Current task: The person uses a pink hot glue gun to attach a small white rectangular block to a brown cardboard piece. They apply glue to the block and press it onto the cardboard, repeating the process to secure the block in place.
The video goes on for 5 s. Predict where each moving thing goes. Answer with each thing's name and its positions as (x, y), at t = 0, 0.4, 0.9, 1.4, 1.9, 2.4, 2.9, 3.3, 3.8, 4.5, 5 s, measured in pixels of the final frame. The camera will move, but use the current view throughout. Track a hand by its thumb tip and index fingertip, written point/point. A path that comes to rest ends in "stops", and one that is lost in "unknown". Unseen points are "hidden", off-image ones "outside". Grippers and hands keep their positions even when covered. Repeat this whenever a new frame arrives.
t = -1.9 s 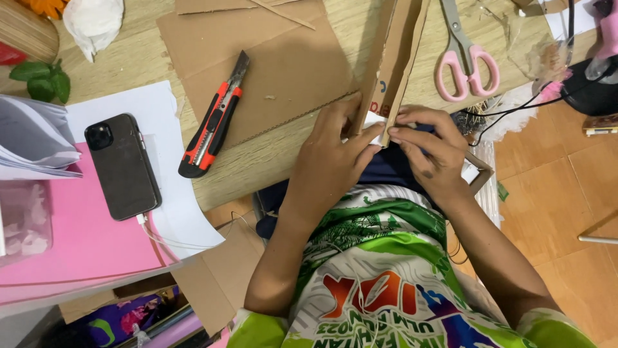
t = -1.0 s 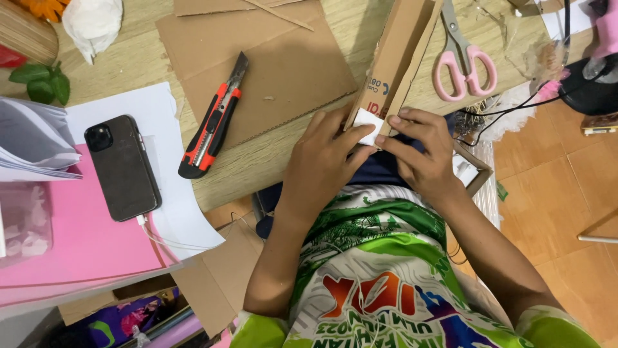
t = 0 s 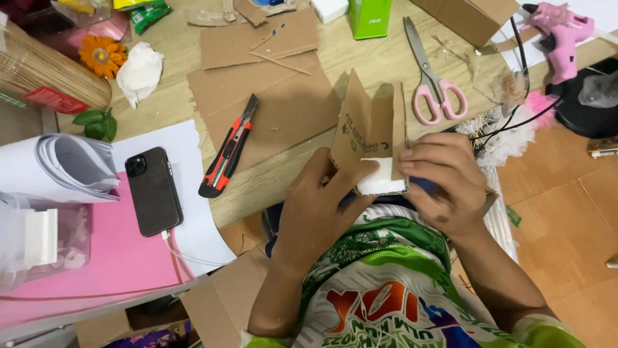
folded printed cardboard piece: (372, 130) (369, 136) (362, 113) (361, 95) (340, 71) (326, 78) (335, 84) (335, 89) (334, 86) (325, 88) (311, 85)
small white rectangular block: (380, 176) (380, 181) (374, 177) (373, 167) (362, 157) (374, 142) (379, 144) (378, 143) (379, 143) (370, 149) (371, 117)
left hand: (370, 187)/(376, 163) (366, 190)/(383, 167) (355, 176)/(381, 163) (355, 170)/(374, 154) (344, 166)/(317, 132) (341, 153)/(313, 126) (345, 148)/(320, 123) (344, 149)/(318, 122) (342, 151)/(316, 124) (311, 148)/(301, 130) (313, 144)/(294, 125)
right hand: (394, 183)/(400, 167) (399, 191)/(397, 172) (391, 173)/(399, 165) (390, 169)/(386, 169) (379, 165)/(386, 147) (374, 155)/(385, 131) (372, 153)/(371, 144) (364, 151)/(369, 144) (362, 149)/(368, 144) (358, 157)/(359, 150) (532, 71)/(529, 81)

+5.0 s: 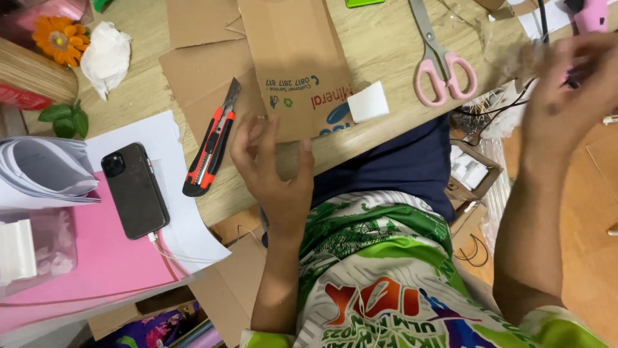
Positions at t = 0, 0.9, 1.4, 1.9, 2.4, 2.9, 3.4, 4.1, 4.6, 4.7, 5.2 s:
folded printed cardboard piece: (297, 63) (297, 63) (297, 63) (317, 72) stops
small white rectangular block: (368, 102) (368, 102) (368, 102) (366, 120) stops
pink hot glue gun: (591, 16) (502, 92) (269, 160) (315, 152) (322, 152) (320, 152) (326, 155) stops
left hand: (301, 140)/(277, 119) (326, 176)/(306, 151) (301, 167)/(317, 179) (330, 160)/(324, 154) (336, 158)/(321, 167) (338, 159)/(318, 170) (340, 162)/(317, 180) (337, 161)/(320, 169) (339, 160)/(315, 178) (340, 160)/(316, 180) (337, 164)/(314, 180)
right hand: (554, 42)/(550, 53) (467, 130)/(488, 101) (342, 157)/(336, 128) (359, 134)/(356, 123) stops

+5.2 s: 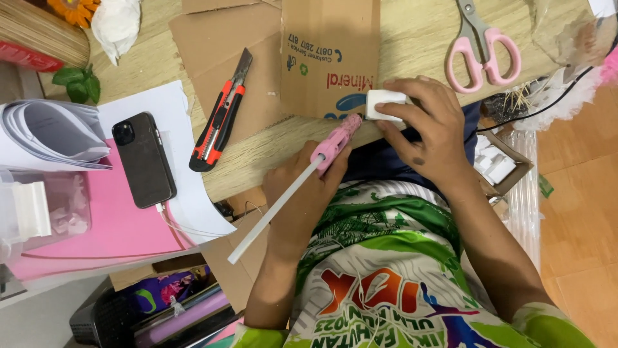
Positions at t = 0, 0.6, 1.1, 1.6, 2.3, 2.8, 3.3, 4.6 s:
pink hot glue gun: (335, 141) (335, 141) (336, 140) (332, 133) (330, 125) (326, 115) (328, 109) (329, 111)
left hand: (347, 150)/(321, 164) (350, 151)/(333, 155) (351, 151)/(325, 161) (349, 144)/(322, 156) (337, 138)/(322, 134) (350, 122)/(315, 142) (348, 116)/(311, 137) (343, 117)/(300, 140)

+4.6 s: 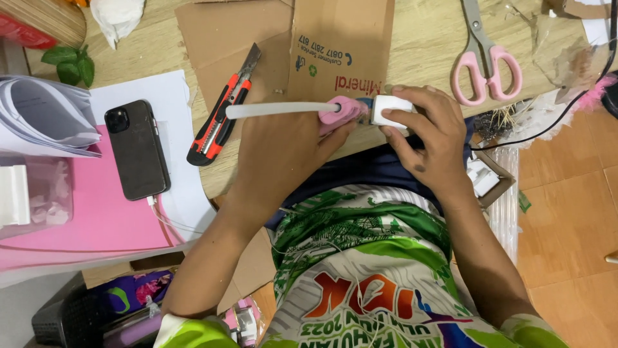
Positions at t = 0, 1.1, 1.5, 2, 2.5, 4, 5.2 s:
folded printed cardboard piece: (342, 46) (344, 44) (343, 45) (342, 44) (342, 44) (336, 34) (336, 34)
pink hot glue gun: (341, 112) (344, 106) (345, 108) (342, 110) (343, 115) (306, 114) outside
left hand: (354, 119)/(309, 140) (358, 114)/(314, 136) (360, 117)/(317, 137) (356, 121)/(314, 135) (353, 123)/(310, 152) (318, 150)/(291, 104) (291, 98)/(256, 71)
right hand: (384, 123)/(384, 114) (386, 120)/(387, 114) (385, 122)/(387, 114) (385, 121)/(386, 114) (385, 122)/(387, 114) (399, 134)/(403, 127) outside

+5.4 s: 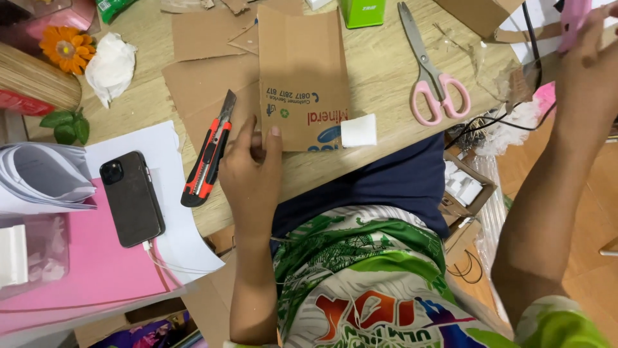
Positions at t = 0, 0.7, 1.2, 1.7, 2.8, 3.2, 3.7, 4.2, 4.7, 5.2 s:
folded printed cardboard piece: (303, 80) (299, 72) (322, 78) (330, 78) (332, 78) (304, 67) (278, 92) (278, 94) (265, 95) (306, 98)
small white rectangular block: (358, 130) (381, 137) (410, 155) (399, 158) (388, 154) (380, 147) (373, 154) (367, 151) (353, 157) (363, 182)
left hand: (274, 133)/(254, 116) (268, 157)/(275, 181) (285, 194)/(283, 218) (299, 197)/(297, 214) (324, 204)/(319, 215) (308, 183)/(304, 160) (326, 182)/(298, 145) (333, 186)/(297, 145) (343, 176)/(295, 130) (361, 195)/(343, 171)
right hand: (588, 8)/(593, 25) (415, 166)/(382, 149) (454, 154)/(390, 126) (433, 159)/(376, 150) (410, 160)/(376, 139) (367, 176)/(379, 116) (360, 177)/(396, 121) (362, 171)/(390, 123) (348, 173)/(384, 128) (379, 131)/(373, 121)

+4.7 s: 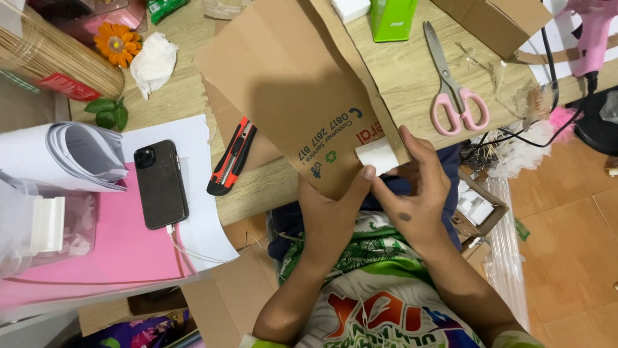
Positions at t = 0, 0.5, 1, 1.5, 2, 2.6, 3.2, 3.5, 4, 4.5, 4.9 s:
folded printed cardboard piece: (301, 92) (338, 97) (386, 120) (319, 90) (353, 81) (357, 89) (318, 103) (338, 110) (306, 145) (308, 195) (309, 168)
small white rectangular block: (377, 156) (385, 179) (397, 199) (370, 166) (382, 155) (376, 159) hidden hidden hidden hidden hidden
left hand: (370, 169)/(326, 125) (384, 189)/(367, 167) (386, 203)/(376, 202) (368, 175)/(353, 156) (369, 169)/(356, 192) (359, 189)/(363, 150) (356, 184)/(346, 162) (366, 195)/(354, 174) (363, 192)/(349, 160) (256, 174)/(246, 161) (247, 185)/(235, 131)
right hand: (371, 171)/(408, 130) (403, 132)/(398, 123) (458, 54)/(426, 46) (383, 173)/(378, 156) (383, 156)/(391, 153) (377, 160)/(388, 155) (368, 201)/(361, 153) (371, 186)/(366, 156) (375, 186)/(364, 157) (367, 197)/(369, 182) (378, 171)/(385, 173)

